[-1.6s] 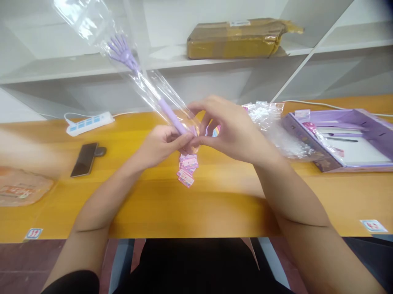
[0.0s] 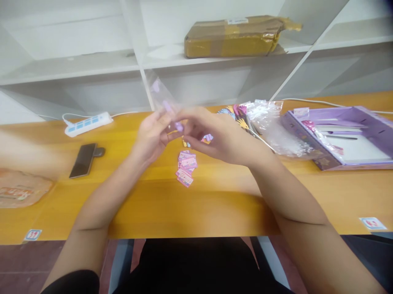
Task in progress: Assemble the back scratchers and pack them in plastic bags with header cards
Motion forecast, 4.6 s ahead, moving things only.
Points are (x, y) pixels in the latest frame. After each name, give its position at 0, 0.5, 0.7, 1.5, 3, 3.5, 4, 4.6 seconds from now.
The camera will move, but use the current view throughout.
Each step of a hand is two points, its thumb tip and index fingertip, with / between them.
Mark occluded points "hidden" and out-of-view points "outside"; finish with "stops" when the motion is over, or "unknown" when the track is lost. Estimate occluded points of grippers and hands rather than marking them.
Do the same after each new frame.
purple back scratcher in clear plastic bag: (165, 103) (160, 91) (161, 80) (155, 75) (168, 159) (166, 160) (164, 159) (167, 166)
pink header card: (187, 158) (187, 158) (187, 158) (187, 158) (186, 164) (187, 157) (190, 144) (187, 114)
left hand: (178, 108)/(177, 116) (189, 120)/(175, 111) (191, 122)/(179, 114) (197, 134)/(182, 123) (168, 122)/(165, 127) (163, 111)/(158, 123) (161, 109)/(154, 102) (169, 121)/(161, 114)
right hand: (186, 140)/(171, 127) (187, 133)/(187, 138) (186, 130)/(188, 134) (188, 129)/(195, 131) (189, 169)/(184, 167) (197, 161)/(195, 160) (197, 149)/(206, 148) (191, 129)/(200, 115)

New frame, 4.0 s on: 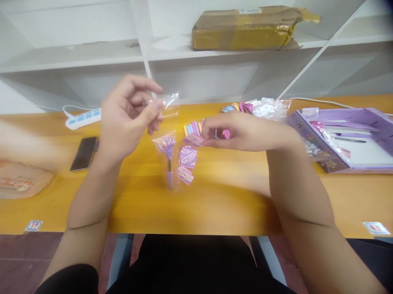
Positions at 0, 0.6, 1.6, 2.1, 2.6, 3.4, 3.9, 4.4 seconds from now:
purple back scratcher in clear plastic bag: (168, 155) (172, 162) (175, 163) (173, 164) (171, 166) stops
pink header card: (195, 140) (198, 106) (180, 128) (174, 133) (170, 136) (169, 143) (174, 138) (172, 139)
left hand: (168, 101)/(160, 94) (177, 113)/(168, 107) (172, 116)/(174, 105) (171, 120)/(178, 108) (165, 113)/(173, 103) (166, 110)/(172, 101) (168, 109)/(176, 111) (181, 140)/(176, 140)
right hand: (202, 145)/(211, 145) (201, 123)/(210, 108) (203, 129)/(178, 131) (193, 140)/(167, 138) (192, 143)/(169, 136) (195, 146)/(179, 144) (173, 149)/(189, 153) (173, 154)/(196, 155)

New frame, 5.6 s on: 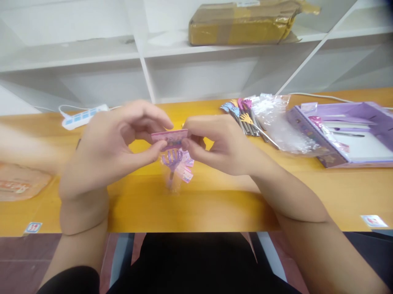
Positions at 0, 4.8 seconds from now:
purple back scratcher in clear plastic bag: (173, 167) (331, 120)
pink header card: (170, 139) (309, 108)
left hand: (169, 145)/(172, 127) (159, 125)/(165, 129)
right hand: (185, 141)/(201, 152) (310, 115)/(324, 106)

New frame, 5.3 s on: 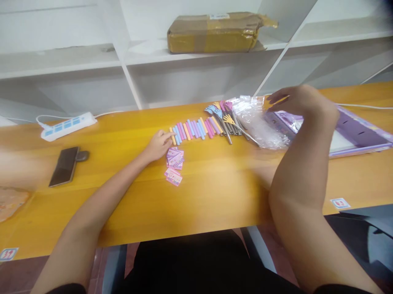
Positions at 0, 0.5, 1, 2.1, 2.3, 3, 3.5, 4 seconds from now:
yellow handle grip: (173, 136) (166, 132) (158, 130) (149, 117) (147, 117) (144, 117) (143, 119) (140, 120)
yellow claw with telescopic metal rod: (239, 128) (245, 121) (251, 111) (270, 67) (264, 70) (259, 74) (252, 78) (245, 82)
left hand: (170, 139)/(176, 136) (168, 140)/(169, 142) (153, 133)/(156, 132) (143, 124)/(153, 121) (142, 124)/(151, 120) (140, 123)/(152, 119) (142, 123)/(155, 119) (144, 122)/(151, 122)

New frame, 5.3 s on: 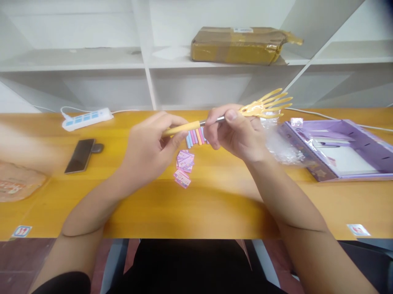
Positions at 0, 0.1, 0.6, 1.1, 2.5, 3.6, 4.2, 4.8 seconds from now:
yellow handle grip: (182, 128) (183, 128) (183, 130) (165, 129) (129, 110) (74, 99) (76, 100) (85, 102)
yellow claw with telescopic metal rod: (239, 114) (239, 114) (232, 119) (218, 124) (216, 94) (220, 83) (211, 88) (194, 95)
left hand: (190, 131)/(191, 131) (191, 131)/(191, 132) (190, 133)/(190, 136) (172, 130)/(170, 133) (126, 115)/(128, 123) (88, 102)/(74, 108) (86, 101)/(77, 109) (85, 105)/(84, 111)
right hand: (227, 106)/(208, 125) (226, 109)/(208, 125) (217, 115)/(200, 129) (212, 123)/(194, 123) (249, 79)/(260, 97) (297, 77)/(312, 78) (286, 87)/(287, 87) (255, 88)/(260, 93)

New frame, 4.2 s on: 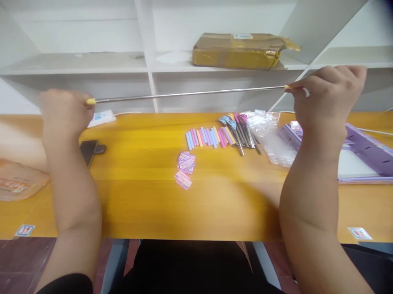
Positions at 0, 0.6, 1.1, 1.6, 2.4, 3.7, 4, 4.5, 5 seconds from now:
yellow handle grip: (82, 102) (90, 104) (162, 133) (160, 134) (127, 112) (91, 107) (91, 107) (88, 107) (87, 106)
yellow claw with telescopic metal rod: (212, 91) (195, 98) (191, 131) (190, 131) (203, 103) (214, 96) (213, 95) (214, 94) (216, 92)
left hand: (92, 103)/(83, 111) (90, 107)/(89, 113) (158, 134)/(159, 141) (157, 136)/(158, 143) (124, 115)/(126, 121) (96, 113)/(91, 116) (95, 112)/(91, 116) (89, 110)/(94, 118) (88, 108)/(90, 113)
right hand: (285, 90)/(286, 91) (255, 92)/(260, 97) (198, 126)/(197, 136) (203, 123)/(201, 135) (235, 95)/(242, 105) (285, 90)/(289, 88) (290, 93)/(291, 89) (289, 92)/(293, 88) (293, 81)/(298, 84)

